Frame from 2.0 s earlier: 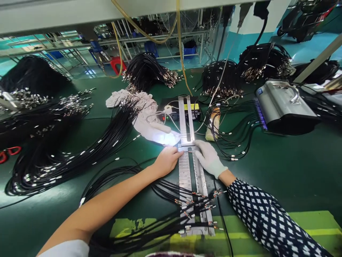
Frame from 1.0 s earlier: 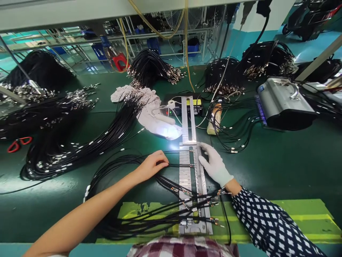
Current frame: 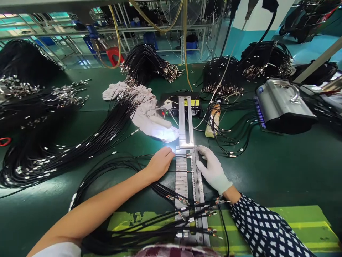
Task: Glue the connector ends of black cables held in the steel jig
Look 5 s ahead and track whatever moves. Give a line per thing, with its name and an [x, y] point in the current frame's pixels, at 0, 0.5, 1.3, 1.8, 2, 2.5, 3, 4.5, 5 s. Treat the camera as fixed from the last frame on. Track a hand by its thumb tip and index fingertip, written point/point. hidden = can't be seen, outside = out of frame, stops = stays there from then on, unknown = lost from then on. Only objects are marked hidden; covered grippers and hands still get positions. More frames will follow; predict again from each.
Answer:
left hand: [173, 156]/[174, 159] [173, 156]/[177, 157] [174, 156]/[179, 156] [175, 156]/[179, 156] [176, 156]/[179, 156] [172, 164]/[179, 159] [173, 160]/[173, 160] [170, 163]/[178, 161] [168, 193]/[168, 193]
right hand: [198, 160]/[197, 149] [198, 161]/[196, 150] [198, 161]/[195, 150] [198, 161]/[196, 150] [198, 161]/[195, 150] [198, 161]/[196, 150] [198, 161]/[196, 150] [198, 160]/[194, 151] [201, 174]/[196, 169]

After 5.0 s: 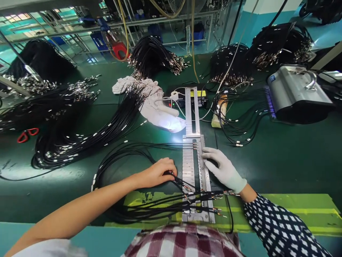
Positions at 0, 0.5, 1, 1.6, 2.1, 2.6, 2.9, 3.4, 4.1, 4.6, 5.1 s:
black cable with connector: [131, 151] [131, 147] [131, 145] [132, 143] [131, 143] [130, 145] hidden hidden hidden hidden hidden
left hand: [176, 177]/[175, 177] [170, 159]/[171, 161] [181, 155]/[184, 156] [182, 149]/[187, 151] [179, 154]/[186, 152] [173, 163]/[177, 161] [171, 171]/[171, 172] [184, 168]/[187, 167] [175, 160]/[179, 157] [183, 155]/[188, 155] [182, 153]/[189, 154]
right hand: [207, 160]/[202, 157] [212, 154]/[208, 150] [210, 153]/[206, 150] stops

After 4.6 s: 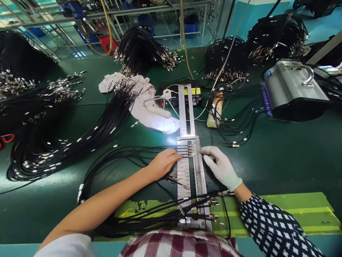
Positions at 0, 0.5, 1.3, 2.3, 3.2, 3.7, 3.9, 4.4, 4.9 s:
black cable with connector: hidden hidden hidden [117, 160] [117, 156] [119, 155] [119, 154] [120, 154] [117, 156]
left hand: [177, 159]/[183, 158] [177, 157]/[184, 157] [179, 158]/[185, 157] [166, 177]/[165, 179] [175, 164]/[180, 163] [181, 161]/[185, 160] [181, 161]/[185, 160] [181, 162]/[185, 162] [175, 176]/[180, 171]

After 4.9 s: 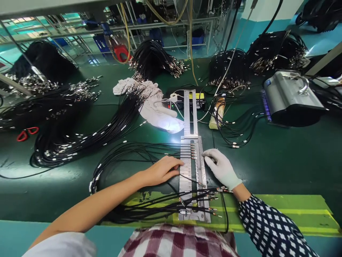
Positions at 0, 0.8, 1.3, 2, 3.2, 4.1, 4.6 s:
black cable with connector: [128, 154] [121, 157] [123, 153] [124, 153] [122, 152] hidden hidden
left hand: [178, 170]/[183, 167] [183, 170]/[187, 169] [179, 159]/[185, 161] [184, 157]/[187, 160] [173, 167]/[179, 164] [184, 165]/[182, 166] [182, 166]/[186, 165]
right hand: [207, 157]/[202, 157] [208, 158]/[204, 158] [208, 158]/[204, 158] [207, 158]/[202, 158] [206, 163]/[200, 162] stops

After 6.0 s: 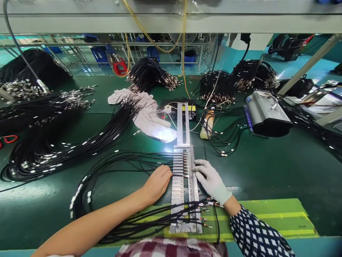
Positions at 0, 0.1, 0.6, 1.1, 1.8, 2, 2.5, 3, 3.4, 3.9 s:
steel jig: [185, 176] [185, 176] [185, 176] [185, 176] [185, 176] [185, 176] [185, 177] [187, 163] stops
bundle of black cables: [124, 230] [124, 230] [124, 230] [124, 230] [124, 230] [124, 230] [124, 230] [124, 230] [121, 216] [110, 184]
left hand: [170, 175]/[172, 179] [170, 175]/[172, 180] [170, 178]/[177, 177] [171, 176]/[178, 176] [177, 178]/[185, 175] [180, 179]/[187, 175] [180, 177]/[181, 158] [178, 176]/[179, 157] [141, 211]/[139, 211] [125, 179]/[124, 182]
right hand: [198, 172]/[193, 172] [198, 172]/[193, 172] [198, 172]/[193, 172] [197, 172]/[193, 172] [198, 171]/[193, 170] [198, 169]/[193, 164] [191, 160]/[189, 155] [194, 154]/[193, 148] [203, 202]/[198, 191] [188, 200]/[183, 183]

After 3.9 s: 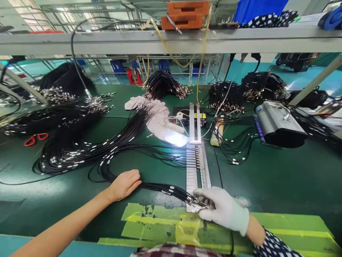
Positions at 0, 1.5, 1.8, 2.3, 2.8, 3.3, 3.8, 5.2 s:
black cable with connector: hidden [133, 174] [136, 184] [140, 179] [143, 171] [139, 174] [135, 177] [135, 177]
left hand: [139, 181]/[137, 184] [136, 161]/[128, 172] [177, 182]/[175, 181] [184, 175]/[185, 176] [186, 170]/[190, 171] [180, 174]/[188, 171] [186, 155]/[190, 151] [171, 195]/[170, 197]
right hand: [200, 207]/[194, 189] [210, 171]/[205, 170] stops

